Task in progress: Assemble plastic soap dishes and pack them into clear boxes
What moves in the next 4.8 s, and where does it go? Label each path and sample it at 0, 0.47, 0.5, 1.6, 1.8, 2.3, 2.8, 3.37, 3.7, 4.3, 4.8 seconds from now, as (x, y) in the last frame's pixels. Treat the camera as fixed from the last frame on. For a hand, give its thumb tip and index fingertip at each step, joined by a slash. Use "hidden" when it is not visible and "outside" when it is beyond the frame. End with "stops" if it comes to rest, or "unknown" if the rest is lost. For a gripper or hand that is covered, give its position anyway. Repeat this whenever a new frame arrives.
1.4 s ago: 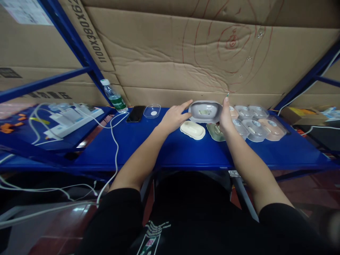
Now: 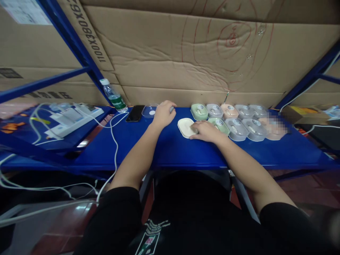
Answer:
cream soap dish tray: (187, 127) (187, 126) (187, 126) (180, 113) stops
clear plastic lid: (218, 125) (218, 125) (218, 125) (218, 125) (218, 125) (215, 128) (204, 127) (200, 128) (197, 127) (197, 113) (203, 110)
green slotted soap dish body: (220, 127) (220, 127) (220, 127) (220, 127) (220, 127) (216, 132) (205, 133) (202, 133) (200, 134) (199, 131) (199, 131)
left hand: (174, 112)/(177, 110) (188, 136)/(181, 133) (188, 136)/(182, 132) (177, 120)/(177, 119) (178, 119)/(178, 119) (180, 119)/(179, 118) (195, 136)/(195, 116) (193, 137)/(196, 121) (193, 136)/(195, 119) (181, 110)/(186, 108) (192, 120)/(192, 117)
right hand: (191, 138)/(190, 131) (193, 126)/(191, 119) (193, 126)/(191, 119) (191, 127)/(190, 120) (194, 125)/(193, 118) (203, 122)/(207, 113) (197, 133)/(193, 119) (200, 140)/(193, 121) (196, 137)/(191, 120) (197, 123)/(196, 110) (214, 101)/(212, 102)

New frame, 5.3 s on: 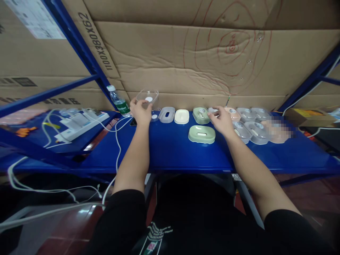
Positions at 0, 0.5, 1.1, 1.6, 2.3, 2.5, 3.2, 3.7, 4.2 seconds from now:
clear plastic lid: (147, 100) (152, 111) (153, 113) (150, 113) stops
green slotted soap dish body: (202, 134) (202, 134) (202, 134) (201, 134) (198, 127) (198, 127) (205, 123) (186, 97) (167, 102)
left hand: (151, 105)/(148, 103) (157, 114)/(150, 115) (159, 119)/(151, 117) (172, 109)/(167, 104) (194, 137)/(195, 113) (192, 140)/(195, 114) (190, 120)/(197, 114) (182, 113)/(178, 111) (170, 112)/(163, 107)
right hand: (208, 113)/(211, 108) (207, 115)/(209, 113) (198, 127)/(197, 120) (200, 144)/(194, 126) (197, 134)/(194, 121) (197, 131)/(195, 120) (211, 107)/(195, 117) (212, 103)/(202, 112) (201, 115)/(198, 116)

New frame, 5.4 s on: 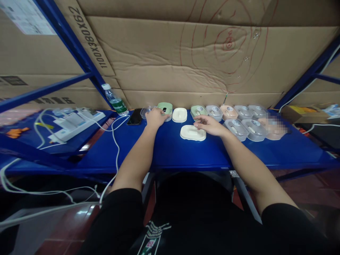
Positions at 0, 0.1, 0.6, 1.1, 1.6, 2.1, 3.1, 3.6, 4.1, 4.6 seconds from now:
cream soap dish tray: (193, 133) (193, 133) (193, 133) (193, 133) (192, 133) (191, 132) (205, 119) (199, 109) stops
left hand: (169, 116)/(164, 116) (169, 115)/(164, 116) (169, 115)/(164, 117) (168, 118)/(164, 115) (168, 118)/(162, 108) (171, 116)/(162, 104) (193, 126)/(192, 122) (190, 121)/(188, 119) (191, 112)/(190, 113) (194, 122)/(194, 118)
right hand: (194, 126)/(192, 120) (193, 127)/(191, 120) (193, 127)/(191, 121) (193, 128)/(191, 121) (193, 143)/(188, 128) (195, 140)/(188, 128) (214, 101)/(215, 110) (205, 109)/(207, 99) (205, 107)/(207, 111) (205, 105)/(208, 113)

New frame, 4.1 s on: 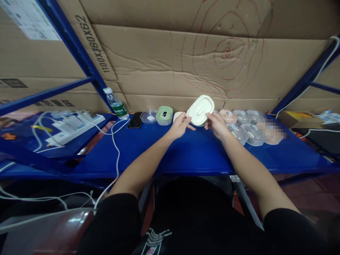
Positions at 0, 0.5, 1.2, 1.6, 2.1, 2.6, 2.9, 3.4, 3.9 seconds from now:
cream soap dish tray: (200, 110) (200, 113) (181, 111) (181, 116) stops
green slotted soap dish body: (200, 117) (200, 117) (200, 117) (200, 117) (200, 117) (200, 117) (200, 117) (200, 122) (197, 124)
left hand: (192, 117)/(190, 118) (195, 127)/(194, 122) (180, 120)/(181, 119) (180, 123)/(181, 121) (178, 124)/(181, 124) (178, 123)/(180, 123) (178, 124)/(181, 123) (182, 126)/(184, 121) (184, 126)/(185, 116)
right hand: (205, 112)/(206, 116) (205, 110)/(208, 117) (200, 120)/(201, 114) (198, 126)/(200, 113) (196, 132)/(199, 117) (196, 132)/(199, 118) (196, 131)/(199, 117) (193, 131)/(198, 117) (196, 127)/(197, 116)

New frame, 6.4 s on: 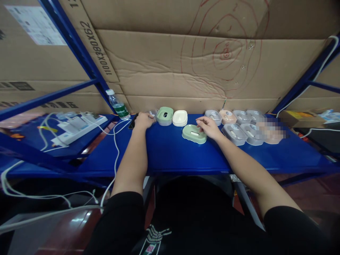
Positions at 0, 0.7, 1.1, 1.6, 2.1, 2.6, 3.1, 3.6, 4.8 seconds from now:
green slotted soap dish body: (194, 134) (194, 133) (194, 121) (193, 122) (202, 114) (201, 116) (198, 124) (185, 101) (166, 112)
left hand: (156, 121)/(152, 119) (151, 111)/(144, 101) (191, 127)/(188, 112) (192, 128)/(189, 111) (195, 136)/(190, 114) (189, 130)/(191, 119) (184, 120)/(189, 118) (184, 118)/(183, 118) (162, 118)/(162, 115)
right hand: (195, 121)/(196, 122) (193, 143)/(189, 127) (195, 127)/(195, 119) (194, 131)/(193, 121) (208, 112)/(206, 115) (208, 110)/(200, 115) (206, 112)/(194, 125) (214, 105)/(199, 115) (196, 123)/(196, 122)

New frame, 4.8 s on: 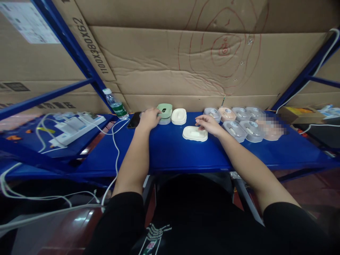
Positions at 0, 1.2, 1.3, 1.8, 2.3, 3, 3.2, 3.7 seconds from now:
cream soap dish tray: (195, 133) (194, 133) (193, 133) (193, 131) (194, 121) (199, 114) (185, 105) (179, 110)
left hand: (160, 117)/(161, 114) (162, 118)/(161, 116) (162, 118)/(161, 116) (179, 119)/(180, 113) (185, 117)/(185, 115) (189, 125)/(188, 123) (179, 118)/(179, 115) (179, 118)/(179, 116)
right hand: (194, 121)/(195, 120) (190, 137)/(188, 128) (190, 137)/(188, 128) (192, 139)/(189, 126) (197, 115)/(194, 117) (209, 106)/(209, 106) (207, 105)/(209, 106) (202, 109)/(203, 110)

